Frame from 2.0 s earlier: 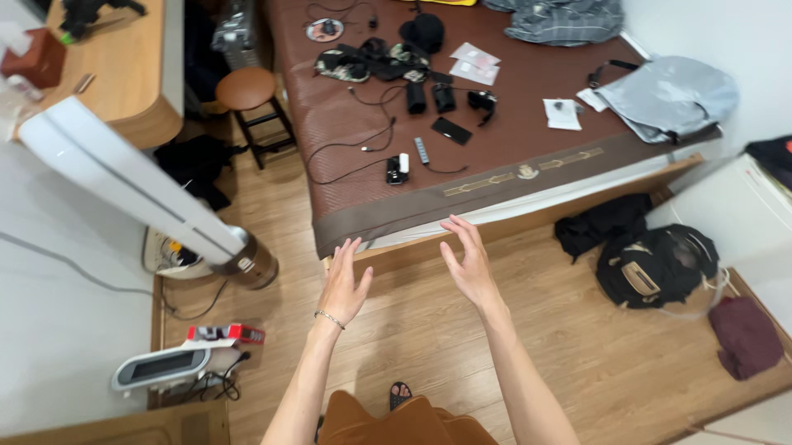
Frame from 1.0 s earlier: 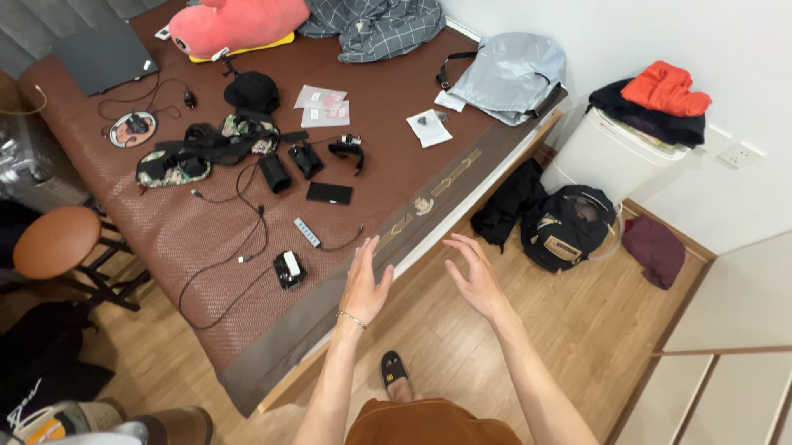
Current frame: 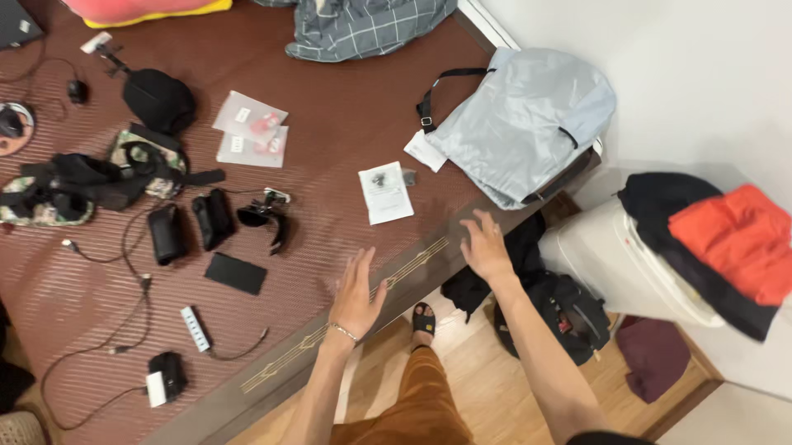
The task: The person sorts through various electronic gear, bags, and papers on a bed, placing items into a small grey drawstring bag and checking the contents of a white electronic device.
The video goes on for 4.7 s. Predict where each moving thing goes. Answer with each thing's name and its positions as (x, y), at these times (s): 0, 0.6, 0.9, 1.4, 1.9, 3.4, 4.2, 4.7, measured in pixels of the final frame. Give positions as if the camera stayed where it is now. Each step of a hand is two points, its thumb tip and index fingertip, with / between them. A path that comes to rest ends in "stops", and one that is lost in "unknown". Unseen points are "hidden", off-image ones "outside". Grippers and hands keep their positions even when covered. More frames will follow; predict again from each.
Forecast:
light grey drawstring bag: (526, 124) (526, 124) (528, 101) (566, 81) (533, 118) (273, 331) (323, 278) (323, 274)
small dark adapter in clear wrap: (408, 177) (408, 177) (408, 177) (408, 177) (408, 177) (408, 177) (408, 177) (399, 193)
left hand: (384, 283)/(370, 249) (408, 247)/(391, 219) (410, 256)/(393, 228) (398, 277)/(376, 246) (382, 287)/(349, 249) (270, 309)/(275, 319) (308, 284)/(307, 288) (314, 295)/(316, 301)
right hand: (465, 242)/(464, 222) (500, 225)/(503, 216) (505, 211)/(513, 189) (589, 100)/(589, 80) (596, 36)/(587, 8) (305, 247)/(278, 260) (422, 228)/(417, 219) (409, 218)/(414, 196)

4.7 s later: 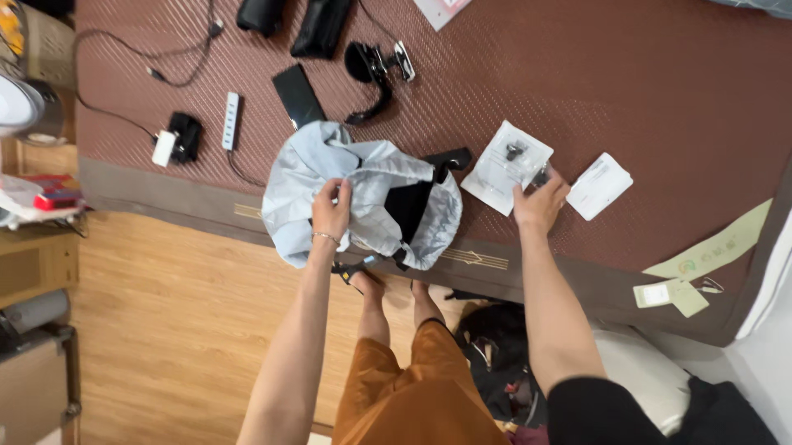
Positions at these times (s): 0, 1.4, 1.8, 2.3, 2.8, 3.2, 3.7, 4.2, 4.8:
light grey drawstring bag: (359, 200) (361, 201) (358, 202) (358, 200) (392, 203) (374, 175) (358, 195) stops
white flat package with dark item: (505, 167) (505, 167) (505, 167) (505, 167) (505, 167) (505, 167) (505, 167) (481, 185) (439, 205)
small dark adapter in clear wrap: (540, 178) hidden (439, 234) hidden hidden hidden hidden hidden hidden
small black part in clear packet: (515, 151) (507, 166) (439, 234) hidden hidden hidden hidden hidden hidden
left hand: (347, 181)/(346, 185) (355, 186)/(355, 188) (355, 189)/(355, 189) (361, 196)/(366, 195) (356, 185)/(368, 181) (292, 167)/(298, 166) (288, 184)/(258, 158) (401, 218)/(399, 177) (383, 193)/(429, 202)
right hand: (518, 188)/(552, 173) (507, 178)/(517, 167) (426, 243)/(437, 227) (362, 220)/(357, 207) (429, 211)/(437, 181) (428, 196)/(421, 190) (499, 205)/(534, 188) (485, 195)/(519, 149) (470, 245)/(459, 238)

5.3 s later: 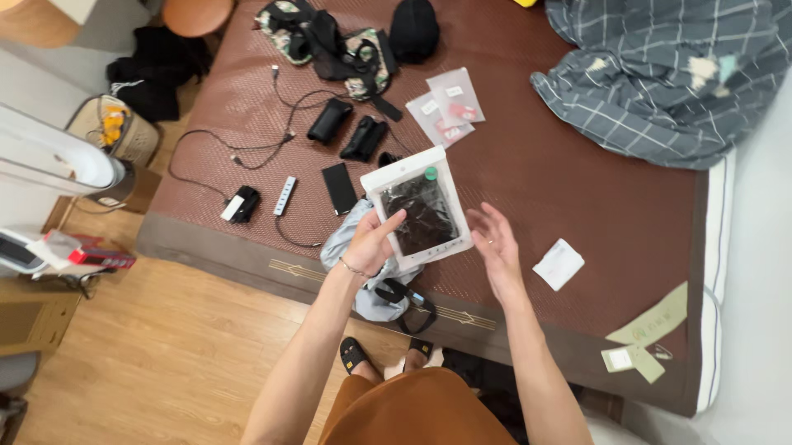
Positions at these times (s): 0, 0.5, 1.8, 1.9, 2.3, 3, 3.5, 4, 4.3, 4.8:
light grey drawstring bag: (369, 266) (369, 266) (391, 245) (390, 242) (369, 220) (374, 226) (376, 232) (371, 228) (386, 232) (371, 241)
white flat package with dark item: (416, 209) (349, 244) (299, 110) (297, 104) (301, 81) hidden hidden hidden hidden hidden
left hand: (399, 214)/(406, 201) (385, 223)/(384, 211) (346, 216)/(346, 216) (346, 203)/(347, 198) (343, 172)/(347, 164) (353, 195)/(360, 181) (344, 181)/(350, 166) (371, 175)/(373, 159) (409, 194)/(411, 172) (449, 206)/(452, 175)
right hand: (473, 236)/(481, 206) (428, 235)/(429, 219) (394, 215)/(404, 212) (400, 213)/(410, 208) (407, 204)/(419, 202) (353, 212)/(352, 207) (344, 212)/(342, 209) (394, 215)/(388, 206) (495, 242)/(487, 232) (538, 270)/(557, 272)

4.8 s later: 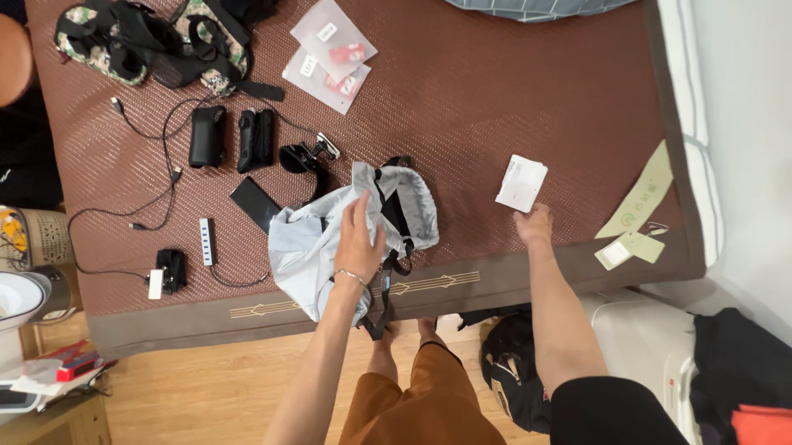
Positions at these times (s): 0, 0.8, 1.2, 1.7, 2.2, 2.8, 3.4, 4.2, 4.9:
folded white plastic pouch: (521, 183) (516, 188) (478, 192) (395, 218) (363, 266) (346, 271) (315, 298) (393, 297) (419, 280)
left hand: (380, 228)/(364, 193) (387, 225)/(381, 198) (422, 247)/(412, 215) (403, 240)/(388, 206) (364, 259)/(384, 261) (288, 272)/(308, 265) (268, 259)/(273, 249) (391, 275)/(389, 264) (349, 250)/(360, 221)
right hand: (515, 214)/(536, 206) (497, 211)/(539, 198) (485, 206)/(487, 204) (410, 254)/(407, 250) (360, 321)/(373, 293) (425, 267)/(418, 254) (371, 326)/(363, 322) (403, 330)/(402, 297) (431, 278)/(433, 264)

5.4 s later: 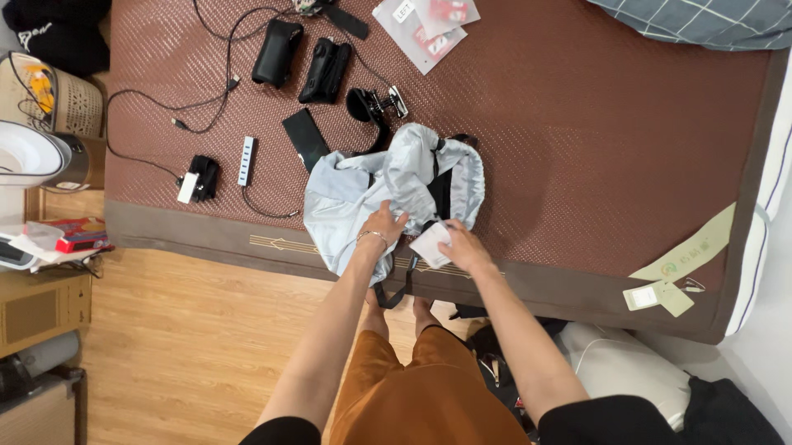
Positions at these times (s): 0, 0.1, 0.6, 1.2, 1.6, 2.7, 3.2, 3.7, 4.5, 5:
folded white plastic pouch: (431, 245) (411, 252) (407, 273) (417, 278) (454, 216) (441, 208) (441, 207) (445, 199) hidden hidden
left hand: (406, 218)/(387, 203) (404, 216)/(379, 206) (435, 211)/(435, 199) (422, 212)/(418, 207) (417, 217)/(412, 214) (424, 224)/(418, 220) (428, 225)/(423, 221) (425, 220)/(419, 216) (426, 225)/(422, 219) (422, 229)/(420, 211)
right hand: (439, 247)/(443, 235) (420, 253)/(423, 240) (408, 273)/(412, 256) (428, 277)/(429, 262) (462, 214)/(473, 205) (444, 207)/(449, 194) (443, 197)/(449, 190) (442, 205)/(448, 192) (438, 210)/(433, 193) (436, 208)/(443, 196)

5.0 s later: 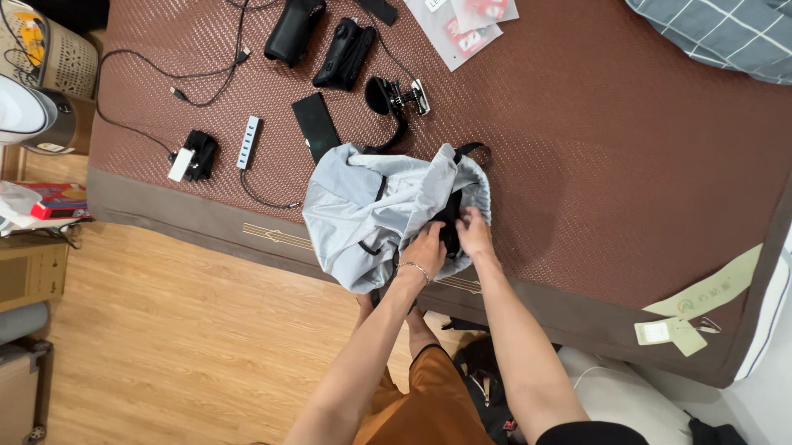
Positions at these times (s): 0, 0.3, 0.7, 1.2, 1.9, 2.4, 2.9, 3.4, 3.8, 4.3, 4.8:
silver USB hub with cable: (247, 142) (247, 142) (247, 142) (247, 142) (276, 129) (267, 127) (245, 119) (393, 192) (481, 253) (507, 239) (482, 240)
left hand: (443, 244)/(442, 224) (440, 239)/(438, 219) (409, 234)/(411, 228) (296, 211)/(279, 195) (282, 158)/(262, 145) (267, 148)/(254, 142) (252, 144)/(252, 139) (396, 225)/(392, 218) (475, 277)/(462, 265) (477, 235)/(459, 223) (457, 229)/(446, 221)
right hand: (457, 221)/(465, 208) (456, 229)/(470, 213) (471, 212)/(481, 201) (386, 179)/(381, 169) (322, 177)/(316, 173) (314, 191)/(309, 189) (305, 211)/(310, 194) (425, 219)/(424, 203) (479, 269)/(489, 254) (507, 247)/(512, 241) (487, 253)/(494, 238)

